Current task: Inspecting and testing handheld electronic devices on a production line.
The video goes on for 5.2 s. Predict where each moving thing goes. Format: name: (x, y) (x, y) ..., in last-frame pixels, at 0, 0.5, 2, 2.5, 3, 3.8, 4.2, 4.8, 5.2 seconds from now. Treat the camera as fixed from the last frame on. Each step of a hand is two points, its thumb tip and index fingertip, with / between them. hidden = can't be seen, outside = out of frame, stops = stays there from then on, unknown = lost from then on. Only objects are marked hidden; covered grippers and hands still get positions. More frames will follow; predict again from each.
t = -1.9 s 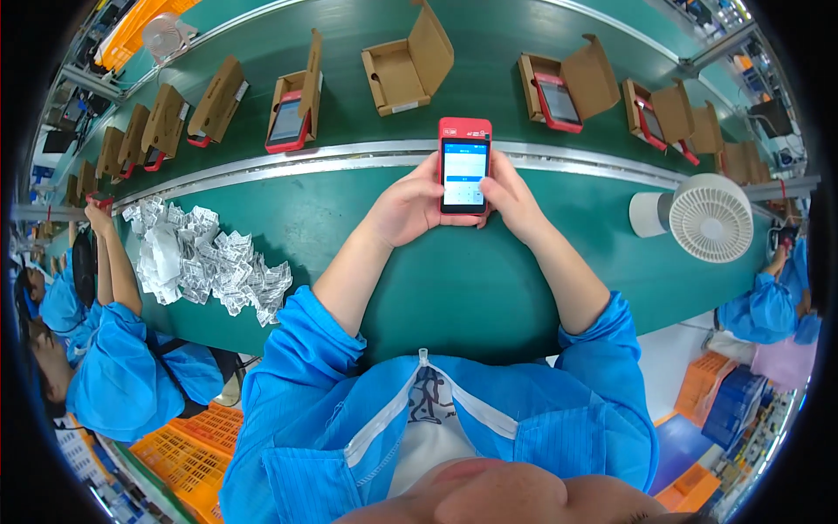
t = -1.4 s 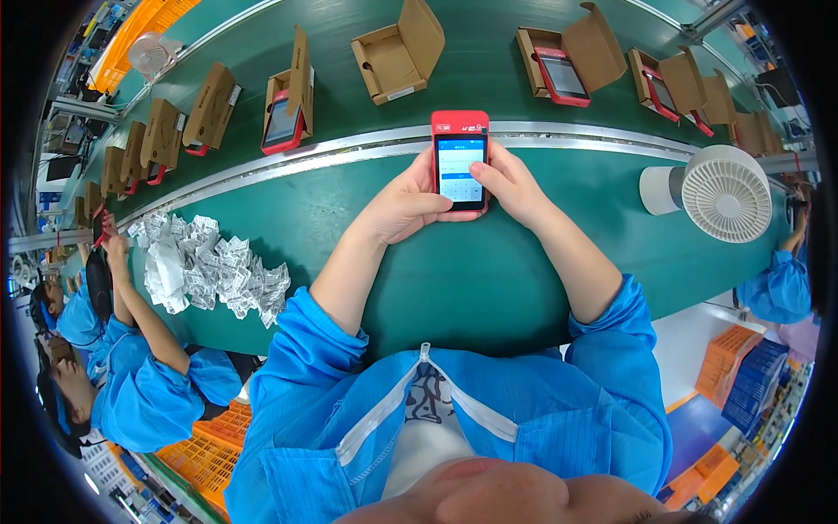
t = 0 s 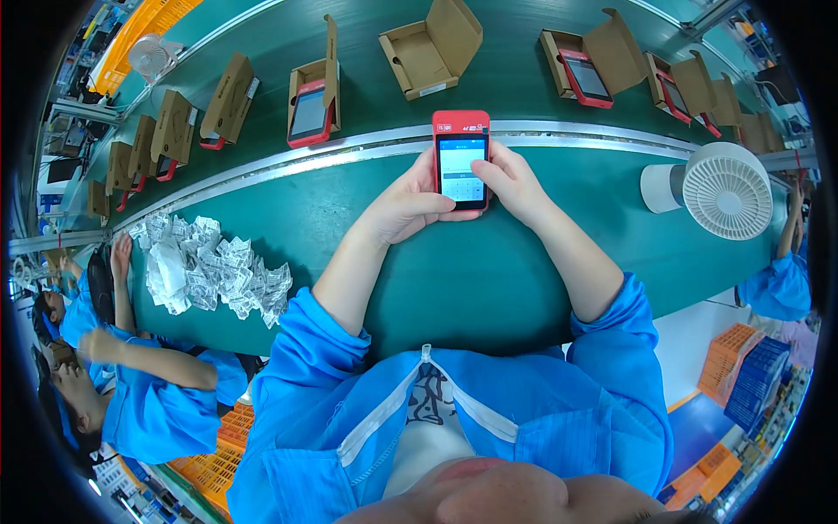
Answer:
red handheld terminal: (461, 164) (460, 162) (516, 62) stops
red handheld terminal: (309, 114) (309, 114) (309, 114) (285, 152) (352, 183) (420, 144) stops
left hand: (460, 204)/(463, 136) (454, 184)/(458, 132) (469, 210)/(479, 221) (480, 203)/(494, 213) (401, 116)/(450, 119) (428, 162)/(445, 119) (436, 184)/(440, 122) stops
right hand: (478, 162)/(466, 144) (489, 147)/(470, 150) (399, 110)/(397, 142) (399, 103)/(400, 130) (481, 156)/(460, 158) (464, 151)/(454, 123) (456, 151)/(449, 123) (452, 140)/(446, 135) (450, 142)/(444, 138)

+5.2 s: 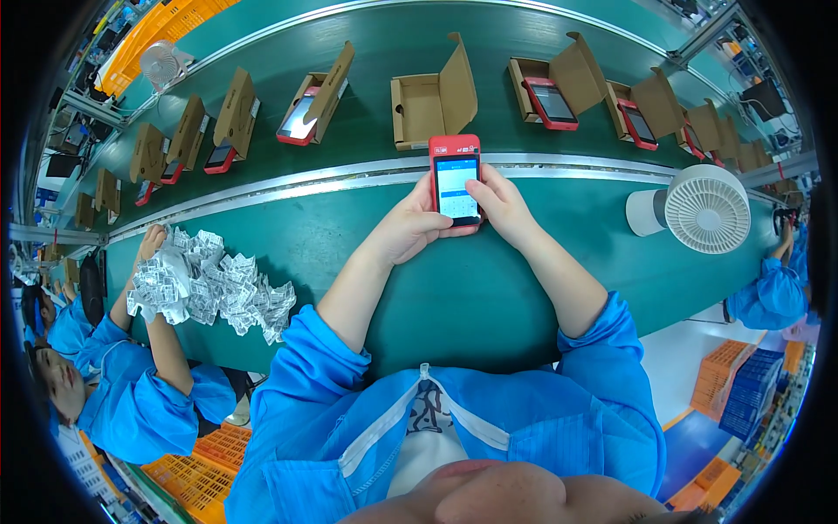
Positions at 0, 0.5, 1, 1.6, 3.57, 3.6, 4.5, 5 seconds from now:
red handheld terminal: (456, 183) (455, 185) (458, 187) (420, 164) (526, 97) stops
red handheld terminal: (300, 115) (300, 115) (300, 115) (300, 115) (364, 143) (366, 145) (406, 166) (409, 172)
left hand: (458, 220)/(460, 163) (458, 219)/(460, 165) (459, 214)/(461, 167) (394, 164)/(440, 153) (432, 184)/(443, 195) (427, 180)/(441, 189) (417, 199)/(432, 161) (421, 216)/(427, 162)
right hand: (473, 180)/(465, 176) (469, 184)/(462, 174) (476, 172)/(461, 170) (472, 175)/(452, 183) (457, 117)/(445, 137) (464, 123)/(452, 144) (443, 186)/(439, 166) (438, 187)/(432, 168)

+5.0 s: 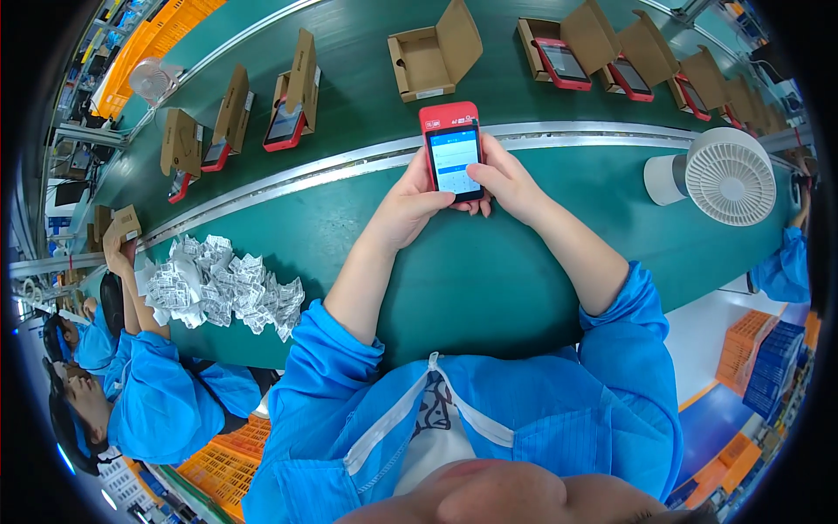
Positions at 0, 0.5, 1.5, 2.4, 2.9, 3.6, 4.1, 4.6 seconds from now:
red handheld terminal: (453, 153) (451, 154) (449, 155) (408, 140) (477, 65) (529, 63) stops
red handheld terminal: (284, 124) (284, 124) (284, 124) (284, 124) (284, 124) (284, 124) (289, 148) (307, 224)
left hand: (457, 198)/(459, 137) (457, 198)/(459, 139) (453, 194)/(453, 140) (375, 149)/(414, 130) (388, 151)/(429, 130) (449, 200)/(445, 222) (464, 214)/(459, 231) (380, 145)/(426, 147)
right hand: (474, 164)/(464, 143) (473, 156)/(461, 143) (465, 155)/(456, 144) (459, 154)/(447, 171) (517, 72)/(500, 91) (417, 109)/(408, 139) (377, 102)/(372, 119) (439, 165)/(433, 170)

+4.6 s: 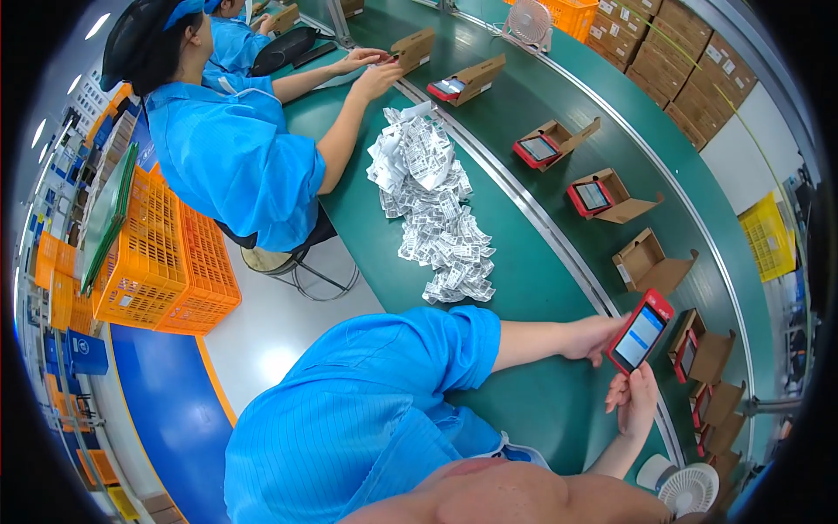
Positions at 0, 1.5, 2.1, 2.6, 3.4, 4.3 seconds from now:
red handheld terminal: (640, 334) (621, 339) (618, 334) (612, 336) (612, 302) (677, 333)
left hand: (636, 314)/(643, 345) (606, 363)/(635, 334) (606, 361)/(634, 332) (605, 362)/(632, 333) (615, 296)/(630, 310) (599, 351)/(585, 363)
right hand: (646, 365)/(633, 358) (633, 349)/(626, 338) (631, 348)/(623, 340) (634, 346)/(623, 337) (631, 337)/(612, 334) (641, 282)/(616, 284)

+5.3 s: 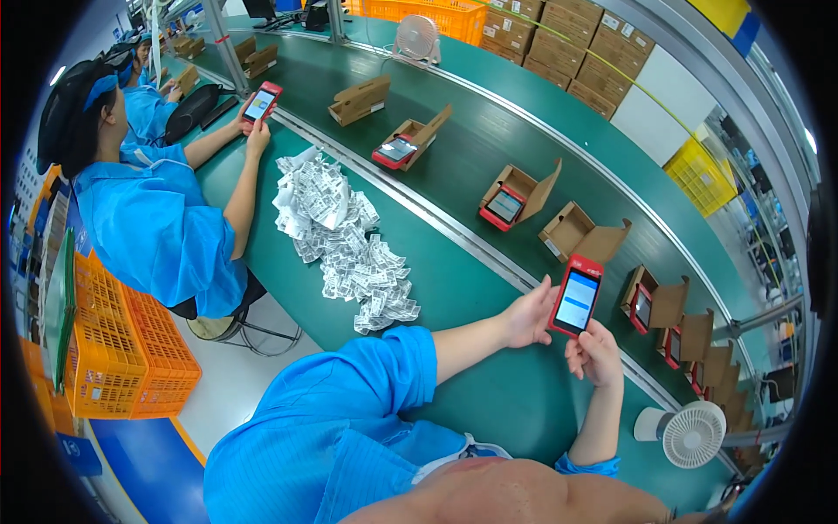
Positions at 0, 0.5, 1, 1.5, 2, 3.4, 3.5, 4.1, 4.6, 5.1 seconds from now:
red handheld terminal: (576, 296) (583, 310) (581, 315) (580, 315) (580, 315) (571, 291) (566, 285) (614, 282) (634, 300) (634, 300)
red handheld terminal: (503, 206) (503, 206) (503, 206) (503, 206) (503, 206) (503, 206) (503, 206) (503, 206) (503, 206) (555, 248)
left hand: (556, 276)/(587, 294) (569, 310)/(583, 299) (558, 341)/(580, 306) (555, 341)/(578, 304) (556, 339)/(577, 303) (553, 277)/(577, 287) (551, 279)/(574, 292) (573, 297)/(584, 301) (557, 355)/(537, 354) (564, 343)/(551, 351)
right hand: (591, 328)/(577, 323) (586, 320)/(579, 306) (581, 320)/(571, 311) (580, 317)/(569, 310) (576, 319)/(568, 311) (583, 315)/(561, 317) (586, 313)/(567, 311) (633, 294)/(620, 296) (578, 268)/(557, 276) (583, 262)/(570, 268)

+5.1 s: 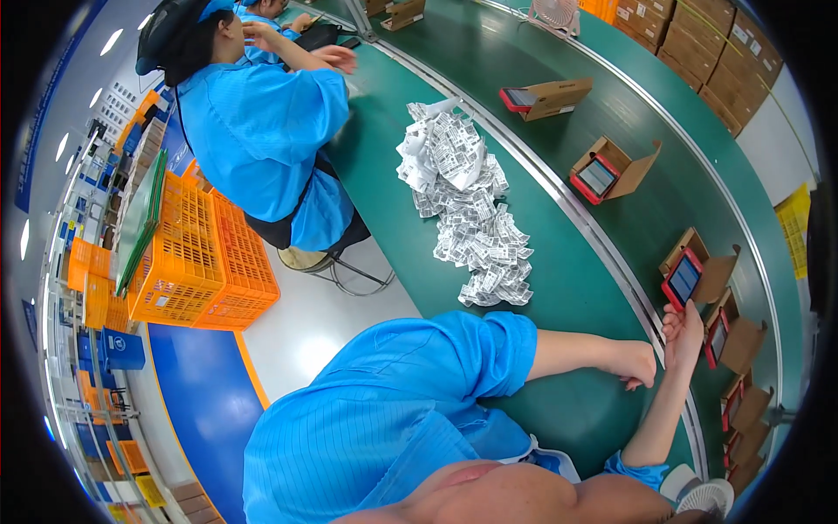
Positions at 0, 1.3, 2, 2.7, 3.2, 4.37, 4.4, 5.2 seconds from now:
red handheld terminal: (682, 279) (673, 363) (683, 360) (682, 358) (681, 356) (679, 354) (679, 354) (680, 362)
left hand: (650, 384)/(635, 387) (677, 338)/(683, 359) (643, 367)/(670, 340) (634, 369)/(669, 339) stops
right hand: (698, 298)/(683, 300) (685, 378)/(681, 359) (674, 366)/(660, 350) (666, 358)/(656, 349) (664, 354)/(654, 348) (661, 352)/(652, 345) (660, 352)/(652, 344) (670, 357)/(655, 350)

